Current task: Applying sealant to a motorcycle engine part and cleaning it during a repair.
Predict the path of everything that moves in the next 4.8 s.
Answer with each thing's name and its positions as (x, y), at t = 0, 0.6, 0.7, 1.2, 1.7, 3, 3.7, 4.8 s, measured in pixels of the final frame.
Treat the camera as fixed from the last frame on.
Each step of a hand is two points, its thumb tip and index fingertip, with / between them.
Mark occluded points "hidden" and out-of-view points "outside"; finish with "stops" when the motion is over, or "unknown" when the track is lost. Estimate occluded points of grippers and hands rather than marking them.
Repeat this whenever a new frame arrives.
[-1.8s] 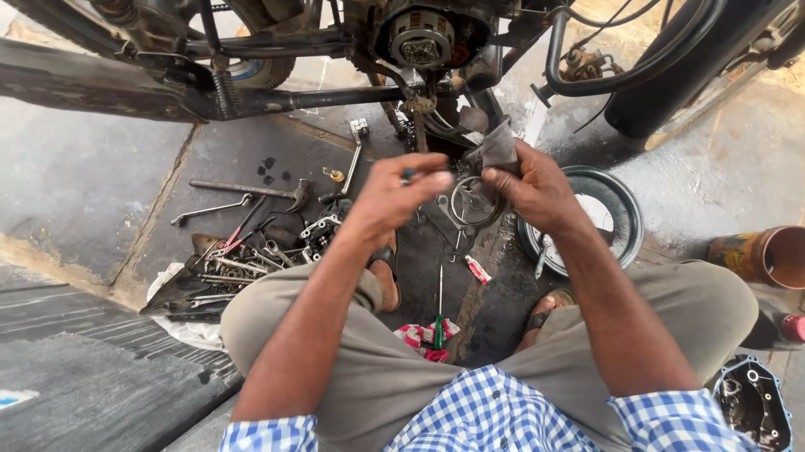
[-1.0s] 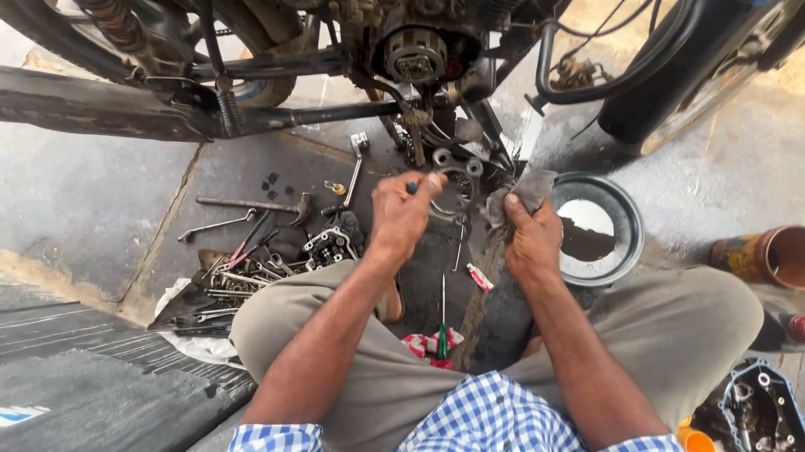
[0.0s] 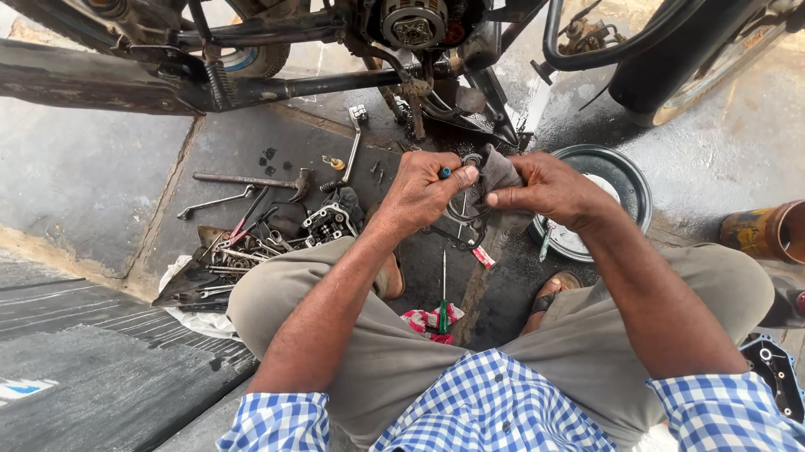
metal cylinder head gasket: (465, 203) (467, 201) (465, 205) (461, 204) (459, 199) (445, 180) (448, 173) (412, 129)
grey cleaning rag: (498, 173) (500, 151) (499, 153) (490, 184) (495, 185) (464, 184) (501, 180) (465, 262)
small blue sealant tube: (445, 173) (443, 162) (442, 163) (439, 168) (438, 168) (410, 169) (402, 165) (366, 155)
left hand: (475, 171)/(457, 193) (475, 166)/(468, 188) (476, 159)/(473, 181) (467, 163)/(465, 183) (468, 163)/(468, 185) (433, 151)/(444, 174) (422, 142)/(439, 167) (401, 135)/(403, 133)
right hand: (490, 200)/(486, 195) (481, 177)/(479, 174) (480, 174)/(475, 171) (480, 203)/(475, 191) (477, 202)/(473, 193) (474, 212)/(480, 179) (499, 183)/(493, 170) (472, 252)/(460, 245)

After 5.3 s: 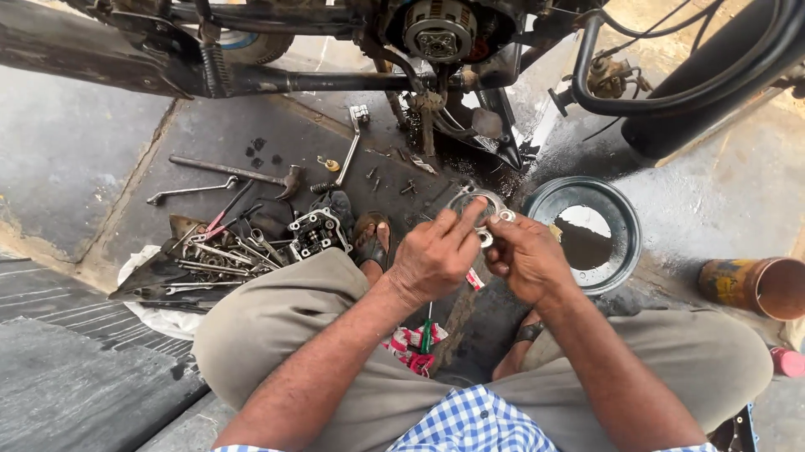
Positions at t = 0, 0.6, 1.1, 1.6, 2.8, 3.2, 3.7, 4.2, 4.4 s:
metal cylinder head gasket: (477, 213) (557, 138) (517, 150) (506, 176) (548, 261) (552, 269) (548, 280) (560, 275) (560, 274)
small blue sealant tube: (371, 175) (358, 171) (375, 166) (429, 167) (500, 216) (505, 223) (509, 226) (508, 231) (507, 234)
left hand: (465, 236)/(455, 237) (415, 168)/(411, 158) (414, 146)/(410, 133) (460, 159)/(469, 167) (532, 223)/(533, 239) (527, 240)/(537, 251) (530, 240)/(532, 249) (518, 236)/(525, 240) (540, 247)/(539, 254)
right hand: (495, 214)/(485, 225) (552, 186)/(553, 187) (525, 155)/(528, 160) (546, 193)/(543, 191) (546, 241)/(558, 202) (554, 243)/(548, 227) (551, 252)/(547, 235) (571, 245)/(563, 235) (584, 244)/(571, 231)

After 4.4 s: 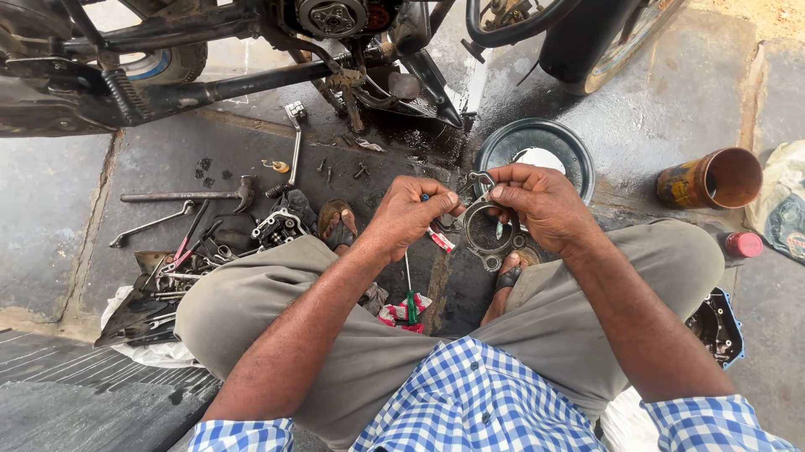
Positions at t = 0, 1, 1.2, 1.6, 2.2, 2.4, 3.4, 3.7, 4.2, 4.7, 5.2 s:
metal cylinder head gasket: (482, 222) (480, 214) (465, 170) (454, 153) (466, 183) (466, 191) (472, 197) (469, 200) (469, 209) (474, 202) (495, 179)
small blue sealant tube: (425, 197) (428, 254) (431, 228) (456, 227) (488, 189) (483, 193) (503, 205) (484, 198) (497, 212) (572, 199) (601, 144)
left hand: (456, 201)/(460, 208) (455, 191)/(465, 211) (444, 169)/(456, 182) (429, 158)/(440, 169) (465, 188)/(471, 183) (468, 184)/(480, 172) (476, 184)/(484, 184) (470, 179)/(476, 192) (468, 190)/(476, 197) (458, 187)/(454, 199) (464, 166)/(461, 188)
right hand: (495, 189)/(484, 181) (503, 224)/(487, 227) (511, 206)/(515, 186) (459, 242)/(455, 230) (495, 205)/(487, 193) (494, 206)/(483, 195) (497, 208)/(495, 195) (492, 213)/(488, 195) (498, 218)/(495, 203) (568, 201)/(569, 186) (603, 150)/(597, 140)

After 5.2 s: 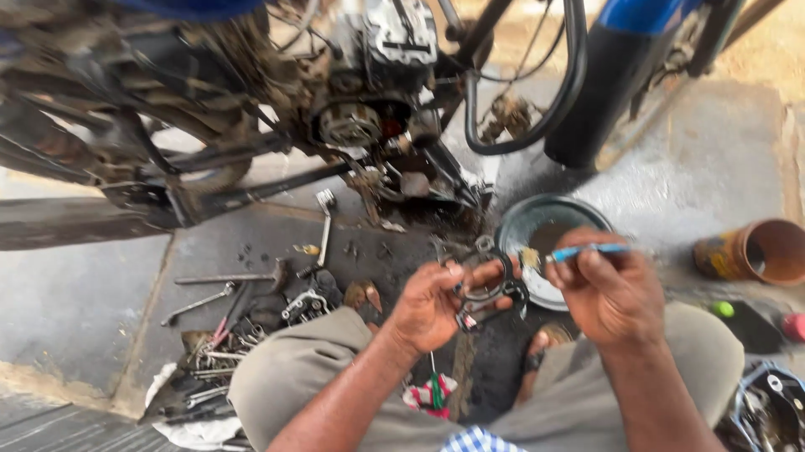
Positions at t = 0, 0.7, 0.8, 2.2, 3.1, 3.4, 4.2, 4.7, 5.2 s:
metal cylinder head gasket: (487, 285) (496, 293) (493, 298) (486, 274) (497, 279) (495, 279) (489, 275) stops
small blue sealant tube: (586, 251) (542, 248) (533, 255) (529, 236) (521, 237) (512, 248) (509, 264) (516, 277) (539, 271)
left hand: (458, 272)/(456, 293) (475, 268)/(486, 284) (482, 270)/(505, 273) (447, 242)/(479, 269) (468, 254)/(486, 272) (465, 253)/(489, 250) (461, 252)/(490, 248) (463, 248)/(494, 236) (457, 244)/(495, 235)
right hand: (590, 257)/(582, 248) (526, 256)/(521, 248) (519, 263)/(514, 255) (517, 242)/(513, 233) (509, 242)/(505, 238) (496, 251)/(494, 248) (490, 268)/(488, 267) (499, 282)/(498, 277) (518, 277)/(519, 273)

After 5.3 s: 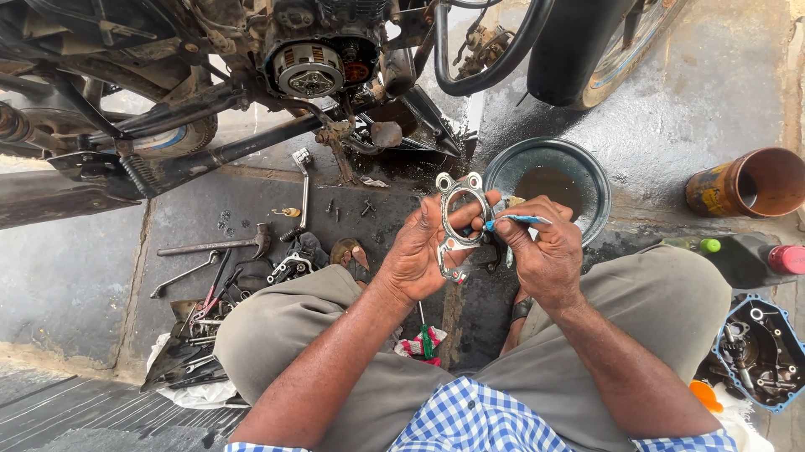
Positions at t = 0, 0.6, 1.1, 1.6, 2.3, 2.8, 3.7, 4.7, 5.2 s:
metal cylinder head gasket: (465, 226) (473, 235) (475, 242) (476, 238) (470, 230) (467, 228) (459, 219) (465, 226) (471, 229)
small blue sealant tube: (517, 221) (523, 201) (506, 196) (524, 203) (523, 232) (529, 239) (517, 254) (484, 263) (484, 248)
left hand: (425, 199)/(470, 189) (433, 210)/(474, 204) (438, 216)/(474, 213) (436, 213)/(475, 208) (428, 199)/(476, 195) (425, 197)/(471, 191) (420, 190)/(466, 187) (431, 197)/(470, 194) (439, 206)/(472, 202)
right hand: (496, 227)/(497, 223) (502, 204)/(504, 203) (485, 198)/(489, 198) (502, 207)/(505, 207) (501, 237)/(507, 234) (505, 244)/(511, 241) (495, 257)/(500, 255) (460, 269)/(464, 266) (463, 254)/(466, 247)

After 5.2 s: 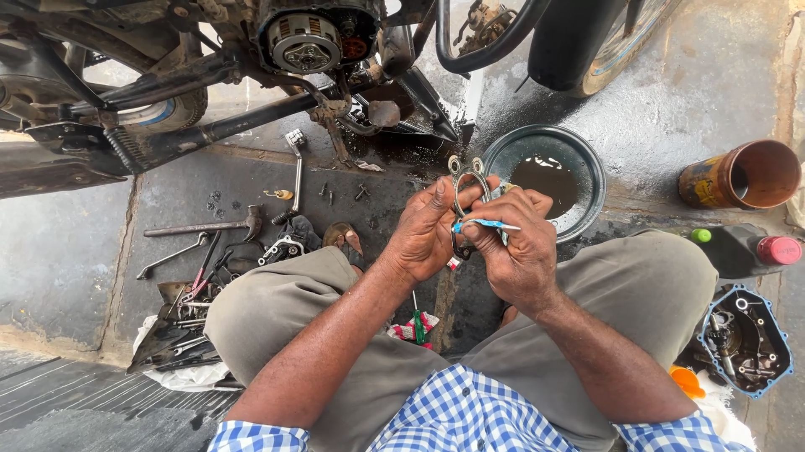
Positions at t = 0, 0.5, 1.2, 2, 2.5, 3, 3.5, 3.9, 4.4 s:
metal cylinder head gasket: (470, 207) (473, 208) (476, 211) (481, 223) (466, 207) (464, 222) (462, 195) (458, 190) (453, 184)
small blue sealant tube: (484, 225) (491, 215) (494, 217) (513, 177) (556, 164) (559, 213) (511, 257) (502, 228) (480, 241)
left hand: (440, 181)/(472, 180) (445, 183)/(470, 184) (445, 183)/(479, 183) (453, 192)/(486, 187) (428, 169)/(478, 178) (415, 186)/(473, 187) (404, 170)/(453, 171) (401, 167)/(451, 161) (394, 161)/(450, 160)
right hand: (463, 230)/(466, 223) (469, 221)/(472, 218) (473, 219)/(473, 216) (492, 179)/(492, 180) (559, 162)/(549, 165) (568, 211)/(557, 201) (515, 256)/(517, 247) (506, 228)/(513, 221) (478, 242)/(484, 234)

